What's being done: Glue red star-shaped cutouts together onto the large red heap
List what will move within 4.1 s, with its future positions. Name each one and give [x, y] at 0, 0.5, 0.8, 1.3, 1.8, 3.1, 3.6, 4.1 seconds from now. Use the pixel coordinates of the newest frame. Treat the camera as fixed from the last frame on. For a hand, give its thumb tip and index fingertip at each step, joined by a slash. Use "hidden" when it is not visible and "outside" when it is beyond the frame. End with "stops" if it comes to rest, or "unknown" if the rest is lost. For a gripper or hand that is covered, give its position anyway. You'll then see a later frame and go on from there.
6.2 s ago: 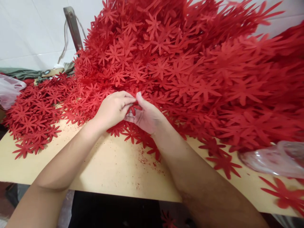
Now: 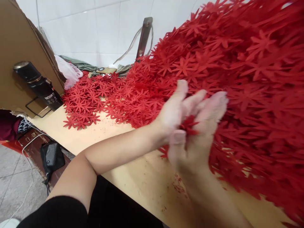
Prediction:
small stack of red star-shaped cutouts: [189, 125] [204, 130] [212, 132] [223, 135] [199, 113] [186, 111] [186, 112] [188, 112]
right hand: [174, 135]/[228, 96] [201, 126]/[233, 94] [198, 127]/[228, 90] [290, 117]/[251, 102] [237, 106]/[203, 108] unknown

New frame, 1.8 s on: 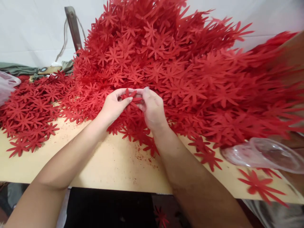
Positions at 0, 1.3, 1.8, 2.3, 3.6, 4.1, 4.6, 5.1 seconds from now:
small stack of red star-shaped cutouts: [131, 97] [124, 98] [125, 98] [126, 98] [131, 100] stops
left hand: [133, 100]/[134, 93] [125, 96]/[124, 92] [125, 97]/[124, 92] [126, 96]/[126, 92] [130, 98]/[130, 98] [128, 95]/[129, 94] [128, 99]/[130, 97] [131, 94]/[129, 91]

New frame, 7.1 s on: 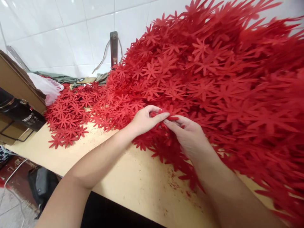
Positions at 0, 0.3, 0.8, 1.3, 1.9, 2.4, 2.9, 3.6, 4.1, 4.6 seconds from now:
small stack of red star-shaped cutouts: [166, 118] [165, 118] [164, 115] [165, 112] [167, 114] [170, 115] [170, 114] [168, 112] [168, 115] [170, 112]
left hand: [169, 114]/[163, 116] [168, 117]/[166, 118] [164, 110]/[158, 117] [165, 116]/[159, 117] [166, 117]/[161, 115] [165, 113]/[167, 112] [169, 115]/[163, 118] [161, 109]/[157, 113] [169, 114]/[158, 120] [167, 109]/[155, 116]
right hand: [160, 120]/[165, 121] [164, 117]/[167, 123] [159, 119]/[165, 122] [163, 116]/[168, 117] [173, 115]/[174, 114] [174, 114]/[176, 124] [169, 113]/[170, 123] [173, 116]/[173, 116] [165, 117]/[166, 116] [172, 114]/[176, 116]

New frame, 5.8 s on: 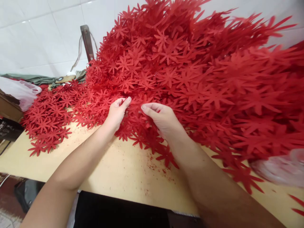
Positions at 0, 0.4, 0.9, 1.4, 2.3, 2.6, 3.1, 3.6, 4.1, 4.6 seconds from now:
small stack of red star-shaped cutouts: [136, 105] [133, 106] [138, 106] [140, 103] [143, 104] [147, 102] [131, 97] [138, 99] [122, 90] [131, 101]
left hand: [132, 98]/[130, 106] [128, 97]/[127, 103] [127, 98]/[123, 95] [142, 106]/[139, 107] [135, 104]/[136, 105] [150, 106]/[145, 106] [131, 95]/[127, 100] [137, 99]/[133, 103] [124, 91]/[118, 95] [130, 105]/[128, 102]
right hand: [137, 107]/[141, 110] [135, 111]/[141, 111] [141, 108]/[147, 109] [139, 109]/[143, 109] [143, 108]/[147, 104] [139, 105]/[142, 108] [137, 107]/[141, 107] [141, 108]/[140, 106] [147, 104]/[154, 104] [148, 101]/[156, 105]

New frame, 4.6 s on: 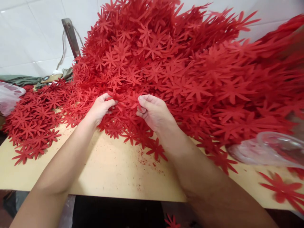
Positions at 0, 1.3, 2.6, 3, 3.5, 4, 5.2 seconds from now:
small stack of red star-shaped cutouts: [119, 99] [123, 98] [129, 101] [131, 101] [114, 97] [126, 100] [132, 101]
left hand: [118, 103]/[116, 100] [122, 98]/[115, 100] [135, 104]/[126, 107] [133, 105]/[126, 108] [122, 99]/[117, 98] [131, 99]/[125, 103] [134, 101]/[129, 108]
right hand: [134, 98]/[142, 101] [136, 97]/[143, 99] [131, 100]/[135, 101] [135, 101]/[138, 100] [147, 95]/[154, 89] unknown

